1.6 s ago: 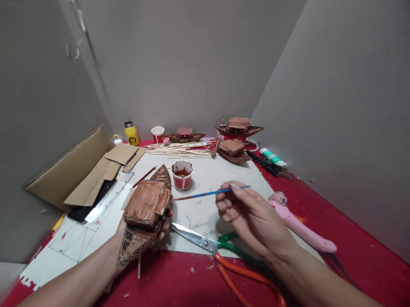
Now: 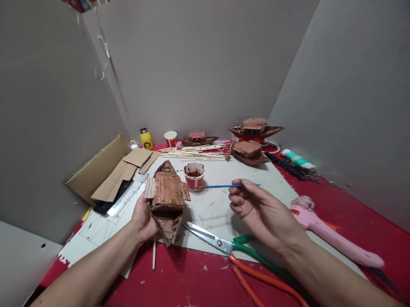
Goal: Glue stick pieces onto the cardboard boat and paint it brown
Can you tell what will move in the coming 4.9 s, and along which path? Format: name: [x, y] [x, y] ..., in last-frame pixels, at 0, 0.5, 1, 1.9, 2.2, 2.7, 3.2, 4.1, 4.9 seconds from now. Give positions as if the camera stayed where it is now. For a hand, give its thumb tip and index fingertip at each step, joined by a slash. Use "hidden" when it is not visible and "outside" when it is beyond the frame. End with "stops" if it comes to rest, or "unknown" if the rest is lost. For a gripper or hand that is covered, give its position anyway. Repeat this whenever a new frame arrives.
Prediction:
brown cardboard model boat: [168, 200] [161, 194] [164, 194] [164, 185] [165, 186] [169, 193] [169, 192] [169, 193] [179, 207]
blue paintbrush: [225, 186] [236, 174] [222, 161] [205, 160] [208, 160] [210, 166] [210, 171] [220, 168] [201, 192]
left hand: [161, 195]/[174, 187] [148, 180]/[162, 174] [151, 181]/[165, 181] [150, 176]/[162, 171] [153, 177]/[164, 173] [157, 186]/[166, 184] [158, 186]/[166, 183] [158, 188]/[168, 185] [162, 201]/[176, 195]
right hand: [240, 180]/[235, 181] [246, 172]/[245, 172] [218, 157]/[220, 161] [201, 155]/[204, 162] [208, 153]/[210, 160] [209, 165]/[206, 168] [211, 170]/[207, 171] [226, 165]/[225, 167] [215, 183]/[211, 188]

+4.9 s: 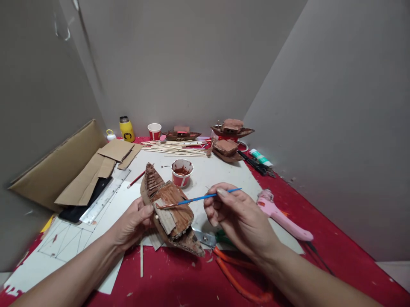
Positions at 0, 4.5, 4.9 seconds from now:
brown cardboard model boat: [172, 212] [166, 206] [169, 212]
blue paintbrush: [201, 198] [236, 221] [220, 222]
left hand: [155, 208]/[166, 197] [149, 199]/[160, 190] [154, 208]/[166, 194]
right hand: [217, 190]/[209, 193] [246, 220]/[232, 221] [235, 230]/[219, 223]

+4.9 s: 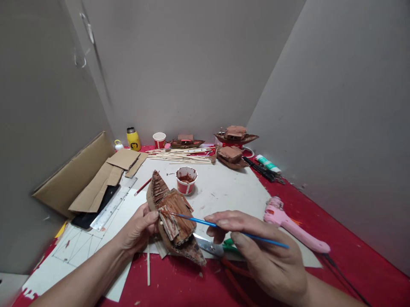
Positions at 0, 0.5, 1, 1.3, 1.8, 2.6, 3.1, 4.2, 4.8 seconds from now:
blue paintbrush: [221, 227] [228, 231] [236, 246] [225, 232] [241, 243] [225, 248] [233, 254] [236, 255] [238, 257]
left hand: [160, 214]/[172, 201] [158, 211]/[170, 198] [156, 206]/[170, 196] [160, 213]/[175, 200] [155, 208]/[168, 197] [161, 216]/[172, 202] [158, 212]/[173, 200] stops
right hand: [236, 235]/[220, 227] [243, 238]/[228, 232] [246, 247]/[231, 245] [231, 239]/[220, 231] [244, 245]/[232, 242] [233, 258]/[216, 251] [238, 262]/[221, 255] [245, 261]/[225, 252] [245, 267]/[225, 259]

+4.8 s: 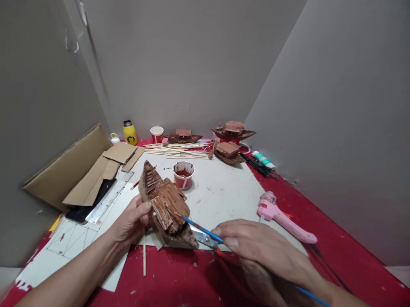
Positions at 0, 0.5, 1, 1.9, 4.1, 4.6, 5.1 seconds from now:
brown cardboard model boat: [168, 207] [167, 207] [168, 210] [166, 213] [162, 237] stops
blue paintbrush: [234, 247] [239, 251] [228, 243] [236, 250] [210, 212] [209, 218] [214, 221]
left hand: [154, 203]/[166, 188] [153, 199]/[166, 188] [154, 199]/[169, 191] [150, 198]/[166, 196] [160, 203]/[182, 213] unknown
right hand: [240, 257]/[221, 250] [248, 257]/[235, 258] [234, 250]/[216, 243] [245, 256]/[226, 251] [213, 214]/[208, 210] [214, 220]/[208, 217] [218, 223]/[210, 220]

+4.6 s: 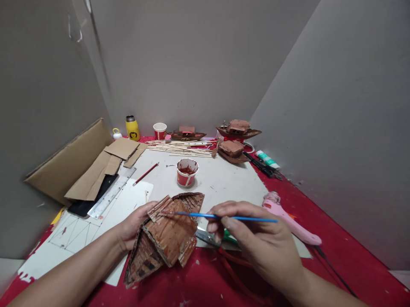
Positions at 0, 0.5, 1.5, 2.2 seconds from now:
blue paintbrush: [217, 217] [222, 219] [226, 220] [224, 232]
right hand: [222, 218]/[216, 215] [226, 222]/[219, 219] [225, 227]/[219, 219] [225, 232]/[216, 226]

